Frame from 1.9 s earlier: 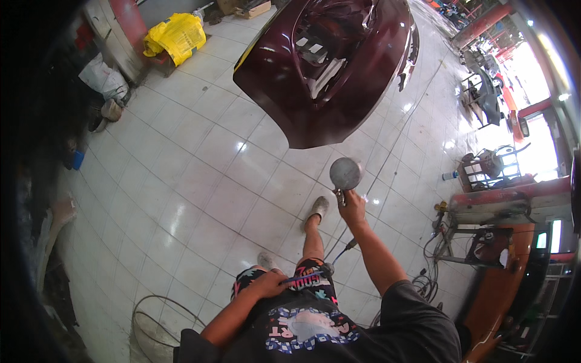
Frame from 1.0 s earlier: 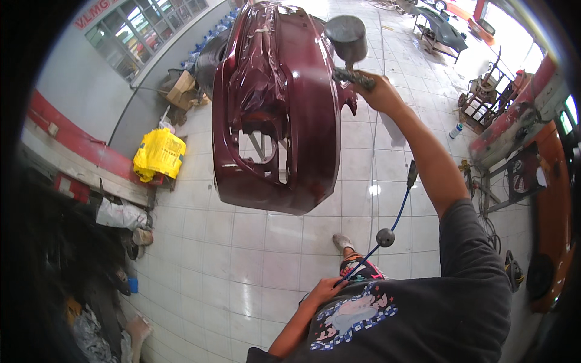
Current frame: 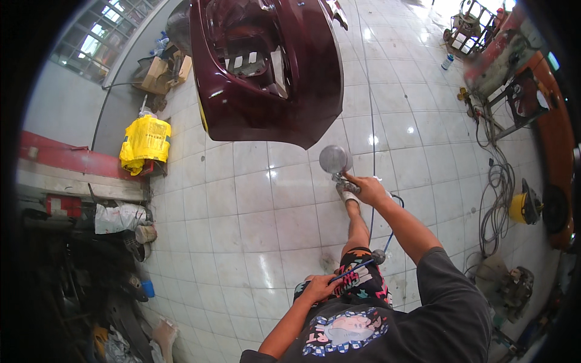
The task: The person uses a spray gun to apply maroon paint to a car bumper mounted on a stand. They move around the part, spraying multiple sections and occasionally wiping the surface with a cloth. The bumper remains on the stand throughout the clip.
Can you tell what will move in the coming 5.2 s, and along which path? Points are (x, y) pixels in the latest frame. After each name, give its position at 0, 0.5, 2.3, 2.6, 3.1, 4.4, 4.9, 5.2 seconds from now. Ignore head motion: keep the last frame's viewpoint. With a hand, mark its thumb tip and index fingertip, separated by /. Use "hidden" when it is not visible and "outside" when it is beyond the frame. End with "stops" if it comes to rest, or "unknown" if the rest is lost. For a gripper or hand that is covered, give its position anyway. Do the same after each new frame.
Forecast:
metal spray gun with paint cup: (337, 167) (336, 10) outside outside (295, 72) outside (378, 166) (389, 132)
blue air hose with ball filter: (378, 257) (399, 188) (381, 195) (363, 176) (342, 245) (356, 195) (336, 275) (334, 259)
white cloth: (378, 181) (407, 73) (385, 46) (344, 11) (369, 176) (343, 49) (392, 225) (376, 170)
left hand: (341, 281)/(339, 283) (352, 234)/(350, 234) (340, 230)/(338, 231) (335, 221)/(336, 223) (301, 260)/(303, 259) (340, 232)/(339, 232) (328, 273)/(329, 271) (334, 263)/(328, 263)
right hand: (349, 187)/(344, 172) (348, 40)/(346, 26) (301, 7)/outside outside (303, 117)/(306, 89) (283, 3)/outside (371, 191)/(371, 177) (377, 147)/(377, 149)

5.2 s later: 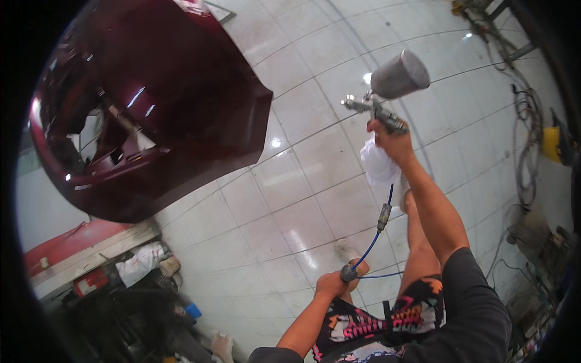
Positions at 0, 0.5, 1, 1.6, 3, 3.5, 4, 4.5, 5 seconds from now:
metal spray gun with paint cup: (383, 91) (329, 128) (325, 140) (335, 228) (201, 275) (300, 202) (212, 277) (223, 262) (296, 209)
blue air hose with ball filter: (349, 272) (384, 219) (372, 223) (309, 272) hidden (245, 266) (248, 282) (251, 298) (211, 278)
white cloth: (378, 163) (355, 127) (334, 96) (294, 266) (184, 273) (270, 244) (210, 309) (216, 305) (249, 260)
left hand: (349, 279)/(343, 278) (384, 228)/(380, 229) (377, 230)/(374, 234) (314, 281)/(310, 273) (255, 317)/(254, 312) (261, 319)/(260, 316) (268, 292)/(253, 270) (249, 307)/(252, 296) (220, 286)/(222, 275)
right hand: (370, 123)/(371, 125) (328, 144)/(322, 132) (333, 134)/(328, 126) (303, 240)/(315, 224) (182, 267)/(189, 256) (277, 203)/(283, 203) (191, 279)/(203, 264) (199, 269)/(214, 259) (259, 210)/(275, 203)

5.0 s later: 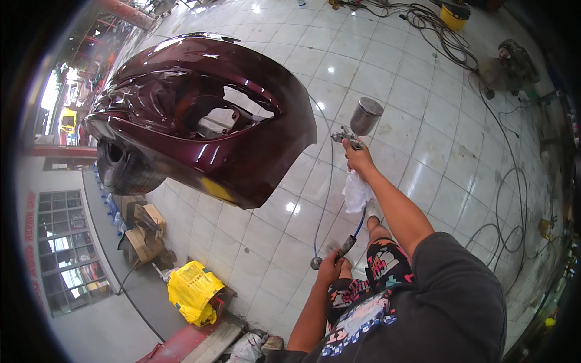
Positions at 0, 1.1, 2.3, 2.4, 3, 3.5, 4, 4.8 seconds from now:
metal spray gun with paint cup: (359, 127) (358, 98) (345, 93) (341, 98) (282, 118) (292, 77) (194, 21) (168, 57)
blue air hose with ball filter: (332, 260) (354, 239) (328, 248) (327, 252) (324, 260) (357, 236) (378, 193) (426, 93)
white cloth: (356, 192) (370, 188) (358, 181) (356, 188) (336, 235) (362, 169) (334, 36) (276, 24)
left hand: (345, 258)/(340, 250) (340, 257)/(337, 255) (327, 256)/(328, 249) (327, 258)/(328, 251) (326, 268)/(330, 260) (354, 246)/(357, 237) (387, 198)/(376, 181) (445, 94)/(418, 85)
right hand: (342, 140)/(346, 141) (335, 124)/(344, 115) (324, 114)/(335, 120) (320, 118)/(330, 123) (272, 151)/(298, 173) (284, 105)/(303, 116) (233, 53)/(225, 53) (200, 62)/(197, 69)

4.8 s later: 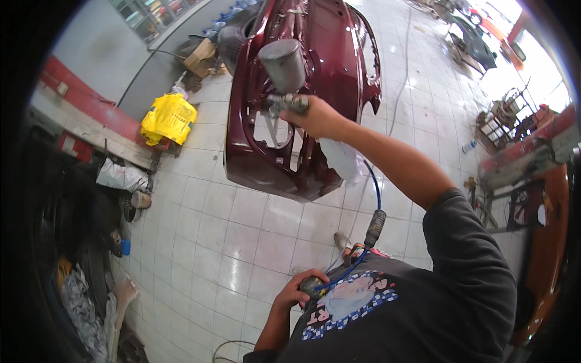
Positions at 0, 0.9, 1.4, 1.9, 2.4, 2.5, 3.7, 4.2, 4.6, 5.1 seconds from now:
metal spray gun with paint cup: (286, 83) (287, 105) (288, 14) (253, 55) (226, 105) (233, 71) (436, 142) (463, 90) (405, 16) (314, 7)
blue air hose with ball filter: (311, 286) (313, 313) (318, 295) (309, 316) (299, 324) (301, 317) (433, 248) (456, 183) (431, 150) (429, 110)
white cloth: (343, 160) (350, 180) (325, 90) (321, 134) (308, 172) (309, 136) (469, 224) (498, 152) (445, 80) (366, 57)
left hand: (307, 300)/(324, 280) (310, 331)/(330, 299) (320, 327)/(316, 265) (312, 339)/(316, 287) (300, 344)/(311, 300) (303, 339)/(314, 293) (443, 214)/(425, 198) (475, 162)/(461, 149) (435, 158)/(438, 168) (439, 118)/(438, 135)
right hand: (281, 117)/(285, 111) (284, 139)/(286, 134) (273, 37)/(282, 43) (248, 91)/(255, 81) (233, 140)/(244, 135) (233, 105)/(247, 99) (437, 182)/(423, 163) (474, 130)/(461, 105) (414, 39)/(405, 41) (319, 24)/(318, 31)

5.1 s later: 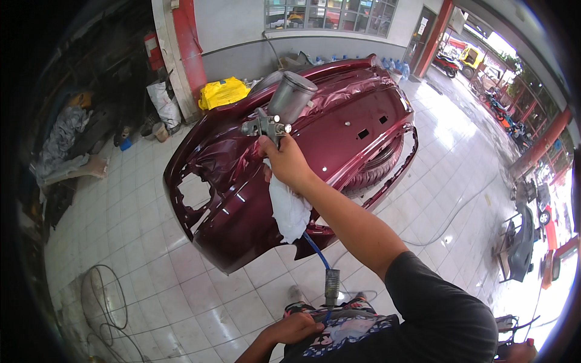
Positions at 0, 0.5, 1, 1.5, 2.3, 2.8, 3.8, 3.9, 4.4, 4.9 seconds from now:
metal spray gun with paint cup: (281, 112) (365, 80) (408, 70) (377, 68) (357, 68) (402, 64) (303, 54) (293, 56) (315, 36) (385, 32)
blue air hose with ball filter: (330, 309) (368, 255) (415, 220) (394, 268) (387, 283) (431, 194) (429, 264) (429, 266) (433, 246) (458, 171)
white cloth: (290, 209) (351, 136) (390, 104) (369, 119) (351, 128) (391, 94) (346, 109) (340, 110) (351, 81) (403, 66)
left hand: (323, 326)/(309, 334) (382, 301)/(381, 285) (425, 226)/(410, 207) (406, 281)/(400, 247) (396, 299)/(394, 259) (443, 212)/(424, 172) (416, 281)/(428, 238) (415, 284)/(427, 240) (425, 265)/(422, 232) (466, 196)/(461, 183)
right hand: (261, 137)/(262, 144) (348, 83)/(348, 90) (392, 69)/(392, 69) (362, 72)/(363, 77) (339, 75)/(338, 76) (394, 62)/(392, 67) (297, 75)/(302, 78) (287, 77)/(294, 81) (307, 51)/(310, 54) (378, 40)/(382, 47)

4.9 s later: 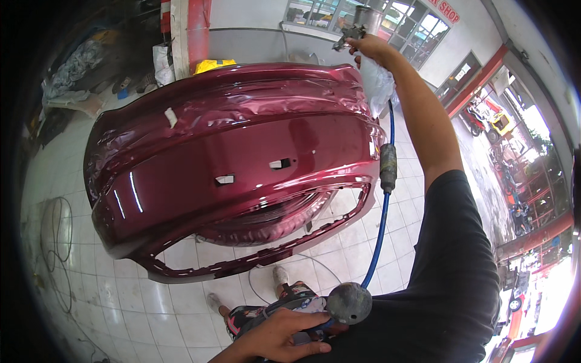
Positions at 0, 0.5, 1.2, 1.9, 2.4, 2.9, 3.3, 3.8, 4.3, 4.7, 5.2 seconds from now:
metal spray gun with paint cup: (360, 28) (412, 65) (430, 84) (104, 138) (39, 262) (39, 218) (47, 179) (85, 118) (114, 104) (76, 139) (71, 149)
blue air hose with ball filter: (350, 303) (399, 253) (372, 256) (170, 359) (114, 342) (78, 282) (81, 206) (113, 169) (134, 124) (156, 114) (165, 107)
white cloth: (377, 85) (396, 109) (399, 108) (179, 294) (67, 312) (50, 247) (51, 217) (69, 157) (86, 116) (96, 115) (96, 135)
left hand: (328, 352)/(338, 326) (371, 310)/(388, 282) (338, 342)/(351, 307) outside (101, 336)/(101, 336) (69, 272)/(73, 271) (74, 208)/(77, 211) (101, 162)/(103, 166) (139, 122)/(145, 124) (159, 111)/(160, 114) (168, 104)/(168, 108)
right hand: (343, 39)/(350, 52) (389, 67)/(389, 74) (407, 78)/(405, 82) (114, 202)/(132, 184) (47, 290)/(42, 273) (39, 244)/(39, 231) (41, 202)/(45, 190) (71, 134)/(80, 125) (106, 102)/(113, 105) (88, 129)/(89, 135) (77, 149)/(79, 151)

